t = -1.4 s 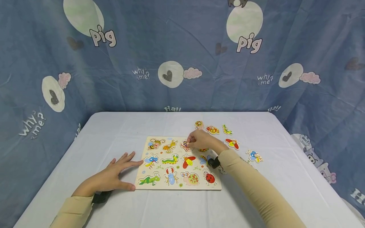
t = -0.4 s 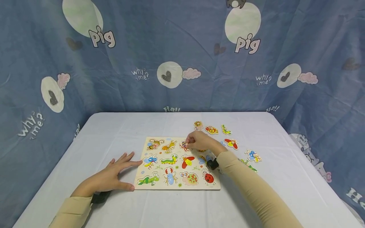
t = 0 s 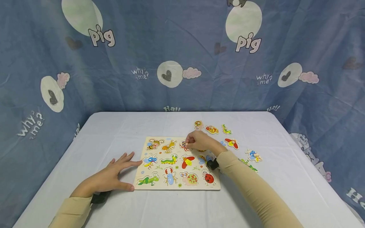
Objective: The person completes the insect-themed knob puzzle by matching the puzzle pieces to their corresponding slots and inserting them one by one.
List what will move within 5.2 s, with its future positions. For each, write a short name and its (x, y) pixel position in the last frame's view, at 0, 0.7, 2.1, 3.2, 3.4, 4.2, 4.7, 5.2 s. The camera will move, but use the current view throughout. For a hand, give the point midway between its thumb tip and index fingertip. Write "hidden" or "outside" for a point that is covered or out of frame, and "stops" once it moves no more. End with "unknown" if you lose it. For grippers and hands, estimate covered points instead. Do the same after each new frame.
right hand: (181, 146) (181, 146) (201, 127) (205, 128) (205, 128) (209, 129) stops

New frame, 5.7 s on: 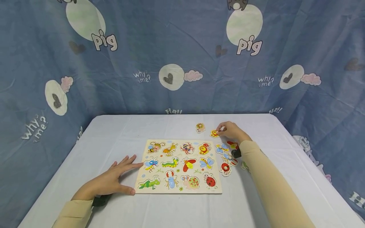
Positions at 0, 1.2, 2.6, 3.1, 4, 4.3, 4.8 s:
yellow and red bug puzzle piece: (216, 133) (216, 133) (214, 138) (212, 140) (207, 144) (205, 146) (204, 147)
right hand: (211, 133) (211, 133) (210, 138) (208, 140) (203, 144) (202, 145) (201, 147)

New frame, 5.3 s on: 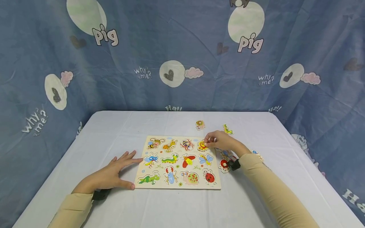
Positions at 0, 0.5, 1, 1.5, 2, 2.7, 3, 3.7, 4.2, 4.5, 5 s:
right hand: (200, 145) (198, 144) (199, 144) (199, 144) (198, 145) (206, 141) (218, 142) (240, 143) (247, 150) (250, 155) (250, 156)

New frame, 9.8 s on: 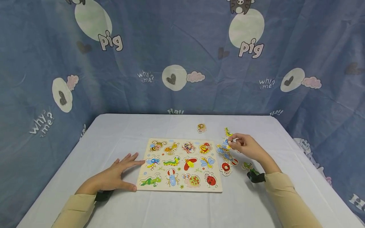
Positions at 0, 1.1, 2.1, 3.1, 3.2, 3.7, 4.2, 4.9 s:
blue mosquito puzzle piece: (228, 144) (206, 142) (188, 148) (171, 150) (169, 151) (163, 154) (159, 156) (152, 159)
right hand: (222, 143) (201, 142) (182, 147) (166, 150) (164, 151) (159, 153) (155, 154) (148, 158)

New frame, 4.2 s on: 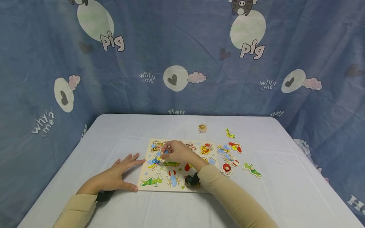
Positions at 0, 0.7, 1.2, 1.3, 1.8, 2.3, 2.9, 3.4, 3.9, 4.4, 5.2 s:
blue mosquito puzzle piece: (160, 156) (154, 160) (152, 162) stops
right hand: (156, 155) (150, 159) (147, 162) (147, 162) (148, 163) (148, 163) (148, 162) (155, 156) (176, 151) (196, 138) (217, 132)

